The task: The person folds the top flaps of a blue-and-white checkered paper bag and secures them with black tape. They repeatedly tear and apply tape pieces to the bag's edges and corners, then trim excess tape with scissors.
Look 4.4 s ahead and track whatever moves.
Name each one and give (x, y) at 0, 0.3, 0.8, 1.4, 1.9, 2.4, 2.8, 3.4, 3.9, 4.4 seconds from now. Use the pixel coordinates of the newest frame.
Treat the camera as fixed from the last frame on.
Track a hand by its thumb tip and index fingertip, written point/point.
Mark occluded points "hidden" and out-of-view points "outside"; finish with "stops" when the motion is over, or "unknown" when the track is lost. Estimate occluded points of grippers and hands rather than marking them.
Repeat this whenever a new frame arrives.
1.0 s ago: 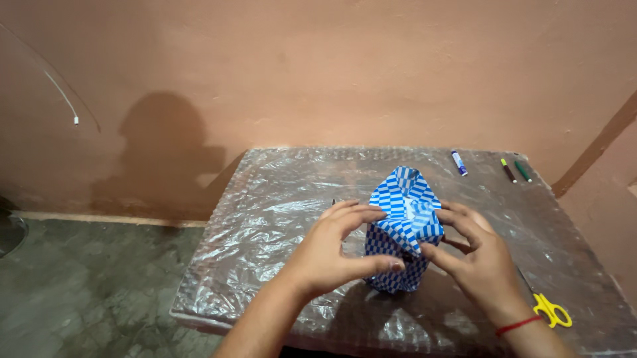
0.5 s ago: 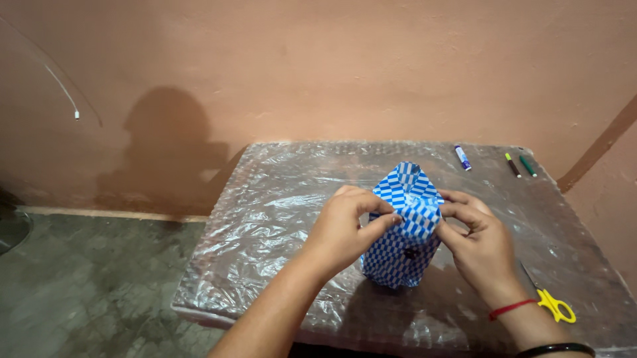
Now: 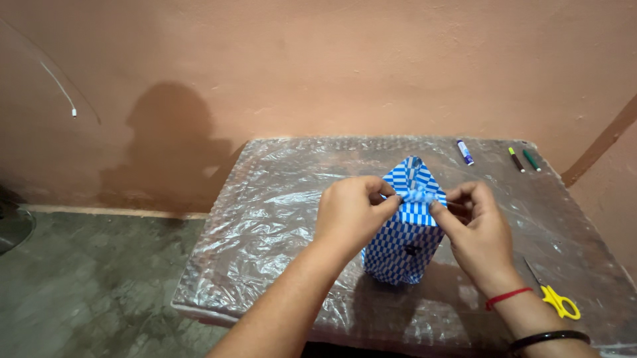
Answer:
blue-and-white checkered paper bag: (406, 226) (406, 227) (407, 228) (402, 236) (401, 239) (401, 235) (400, 237) (404, 238) stops
left hand: (396, 201)/(390, 197) (398, 201)/(389, 195) (403, 200)/(387, 194) (396, 204)/(394, 190) (395, 243)/(409, 204) (390, 231)/(410, 200) (393, 231)/(414, 205) (393, 232)/(412, 208) (401, 234)/(409, 208) (403, 235)/(409, 209)
right hand: (435, 206)/(447, 201) (431, 202)/(445, 193) (423, 205)/(431, 188) (423, 214)/(419, 200) (425, 212)/(418, 201) (427, 239)/(422, 218) (425, 241)/(420, 215) (410, 246)/(400, 237) (416, 245)/(408, 233) (422, 243)/(410, 237)

